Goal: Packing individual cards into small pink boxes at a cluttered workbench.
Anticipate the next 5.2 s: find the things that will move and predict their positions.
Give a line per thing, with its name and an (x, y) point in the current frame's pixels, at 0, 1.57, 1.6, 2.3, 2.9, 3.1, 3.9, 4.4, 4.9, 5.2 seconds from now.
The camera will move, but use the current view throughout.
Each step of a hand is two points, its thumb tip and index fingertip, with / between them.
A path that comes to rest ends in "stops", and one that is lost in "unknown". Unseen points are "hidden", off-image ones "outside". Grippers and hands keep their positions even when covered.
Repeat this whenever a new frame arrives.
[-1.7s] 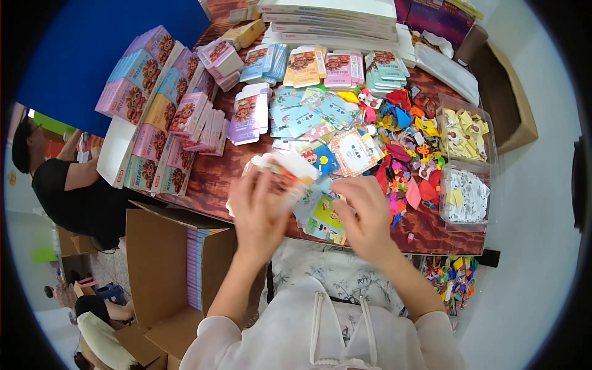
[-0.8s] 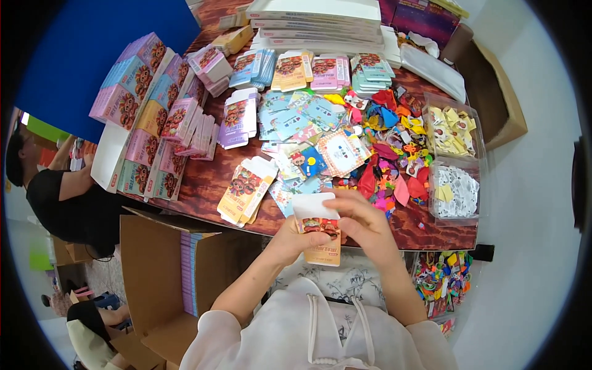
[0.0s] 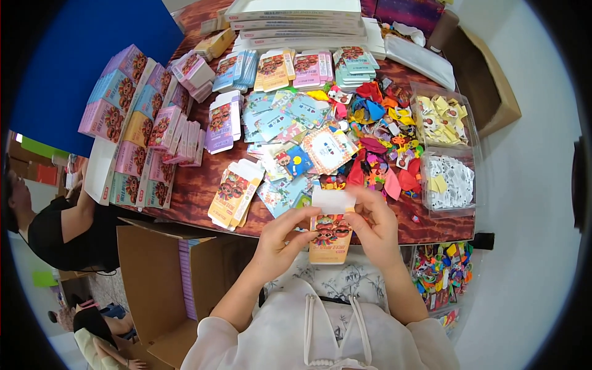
orange printed carton: (330, 233) (317, 241) (316, 241) (282, 195) (304, 203) (318, 209) (310, 196) (312, 199) (319, 197) (325, 197)
orange-bordered picture card: (326, 149) (326, 149) (326, 149) (320, 153) (341, 189) (335, 194) hidden hidden hidden hidden
blue balloon: (375, 110) (375, 110) (375, 110) (375, 110) (375, 110) (375, 110) (381, 113) (384, 131) (421, 131) (426, 157)
left hand: (311, 236)/(316, 209) (303, 232)/(310, 202) (302, 230)/(308, 198) (294, 224)/(274, 184) (304, 222)/(291, 184) (314, 229)/(308, 186) (308, 218)/(297, 178) (312, 220)/(297, 179) (317, 221)/(306, 180) (328, 220)/(314, 181)
right hand: (343, 220)/(343, 206) (338, 225)/(332, 213) (339, 221)/(333, 209) (342, 173)/(333, 158) (359, 185)/(364, 196) (338, 203)/(346, 205) (387, 115)/(391, 118) (384, 134)/(380, 130) (413, 120)/(415, 123) (417, 134)/(417, 139)

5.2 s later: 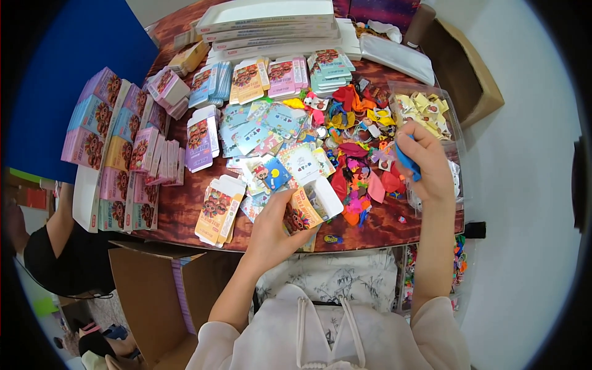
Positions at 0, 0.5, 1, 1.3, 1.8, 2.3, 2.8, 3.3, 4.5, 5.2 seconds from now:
orange printed carton: (308, 207) (308, 212) (301, 213) (307, 219) (319, 211) (342, 216) (333, 212) (328, 213) (325, 213) (352, 208)
blue balloon: (407, 161) (336, 208) (316, 205) hidden hidden hidden hidden hidden hidden hidden
small white sticker packet: hidden hidden hidden hidden hidden hidden hidden hidden (452, 177) (384, 189)
left hand: (314, 230)/(296, 193) (308, 230)/(293, 195) (306, 228)/(288, 195) (316, 238)/(301, 200) (319, 234)/(304, 194) (339, 238)/(334, 198) (330, 236)/(323, 194) (327, 238)/(319, 197) (324, 238)/(315, 195) (347, 229)/(336, 193)
right hand: (397, 137)/(398, 142) (323, 193)/(324, 198) (317, 207)/(314, 193) (318, 205)/(309, 185) (327, 237)/(333, 222) (419, 186)/(424, 181) (449, 170)/(446, 174) (431, 173)/(434, 170) (452, 165)/(450, 161) (378, 185)/(382, 177)

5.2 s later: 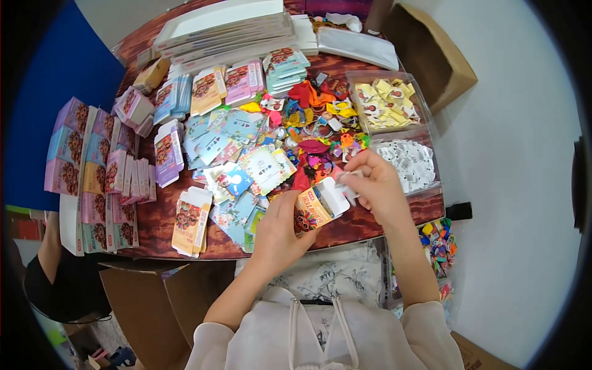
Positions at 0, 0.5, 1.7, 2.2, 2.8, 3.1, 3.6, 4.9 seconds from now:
orange printed carton: (318, 205) (300, 212) (303, 236) (285, 241) (284, 242) (284, 243) (277, 253) (162, 236)
small white sticker packet: (349, 183) (310, 201) hidden hidden hidden hidden hidden hidden
left hand: (316, 227)/(300, 193) (306, 231)/(286, 197) (294, 245)/(288, 210) (281, 245)/(268, 214) (280, 245)/(269, 210) (282, 245)/(276, 211) (274, 247)/(272, 217) (153, 227)/(147, 212)
right hand: (342, 180)/(346, 171) (318, 205)/(315, 184) (321, 217)/(319, 214) (294, 224)/(293, 218) (302, 229)/(295, 220) (298, 231)/(290, 220) (290, 234)/(282, 225) (291, 232)/(282, 225)

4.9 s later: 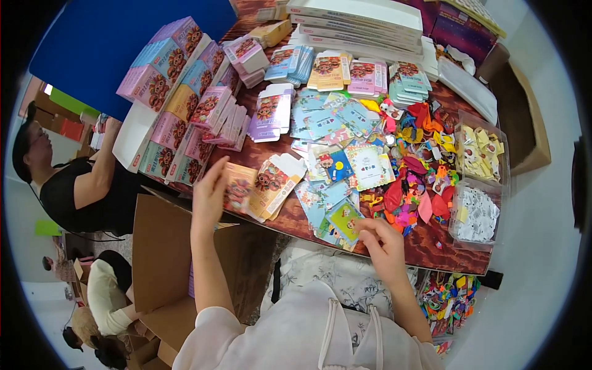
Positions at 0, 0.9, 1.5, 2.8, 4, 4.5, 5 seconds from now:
orange printed carton: (275, 182) (304, 190) (334, 239) (356, 244) (357, 255) (357, 257) (361, 253)
left hand: (227, 176)/(226, 159) (304, 222)/(290, 177) (339, 265)/(351, 233) (340, 249)/(349, 218) (345, 258)/(354, 219) (347, 256)/(361, 230) (357, 250)/(368, 226)
right hand: (366, 233)/(360, 224) (354, 227)/(352, 213) (330, 248)/(332, 236) (373, 236)/(374, 223) (372, 239)/(370, 233) (373, 248)/(372, 237) (378, 243)/(377, 232)

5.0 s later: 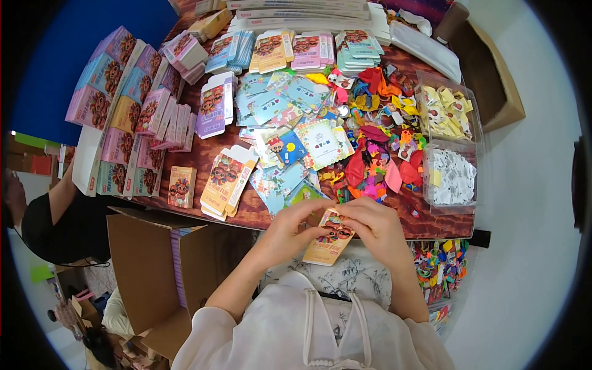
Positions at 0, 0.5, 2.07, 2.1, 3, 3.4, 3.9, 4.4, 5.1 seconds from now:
orange printed carton: (329, 237) (324, 237) (330, 219) (328, 219) (265, 191) (278, 187) (290, 197) (297, 229) (303, 236)
green-bordered picture card: (320, 144) (320, 144) (320, 144) (320, 144) (320, 144) (316, 144) (356, 132) (351, 234) (335, 239)
left hand: (326, 233)/(333, 206) (327, 225)/(329, 199) (328, 272)/(327, 213) (323, 245)/(309, 178) (294, 215)/(271, 168) (286, 215)/(265, 175) (295, 230)/(276, 182) (289, 257)/(296, 208) (297, 270)/(310, 218)
right hand: (347, 222)/(344, 211) (342, 215)/(338, 203) (348, 216)/(353, 198) (348, 218)/(353, 199) (316, 183)/(318, 180) (319, 136)/(327, 121) (370, 152)/(374, 143) (386, 220)/(385, 219) (364, 229)/(362, 225)

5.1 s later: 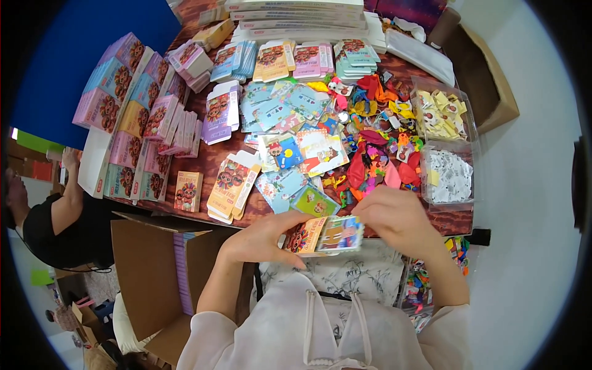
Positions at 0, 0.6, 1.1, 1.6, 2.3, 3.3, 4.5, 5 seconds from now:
orange printed carton: (308, 236) (312, 204) (307, 189) (313, 188) (313, 189) (355, 181) (317, 201) (321, 200)
green-bordered picture card: (339, 234) (322, 201) (311, 183) (316, 183) (319, 182) hidden hidden hidden
magenta balloon: (373, 137) (373, 137) (373, 129) (373, 122) (414, 160) (427, 159) hidden hidden
small clear-wrapped trinket: hidden hidden hidden hidden (397, 145) (412, 155) (339, 195) (338, 185)
left hand: (302, 269)/(314, 219) (315, 237)/(307, 187) (310, 224)/(299, 177) (317, 220)/(304, 173) (317, 218)/(299, 175) (353, 215)/(347, 164) (309, 221)/(304, 183) (318, 221)/(307, 182)
right hand: (366, 225)/(364, 221) (384, 146)/(381, 136) (405, 141)/(409, 142) (366, 128)/(373, 123) (411, 131)/(393, 129) (418, 156)/(415, 146) (343, 192)/(338, 180) (346, 197)/(346, 178)

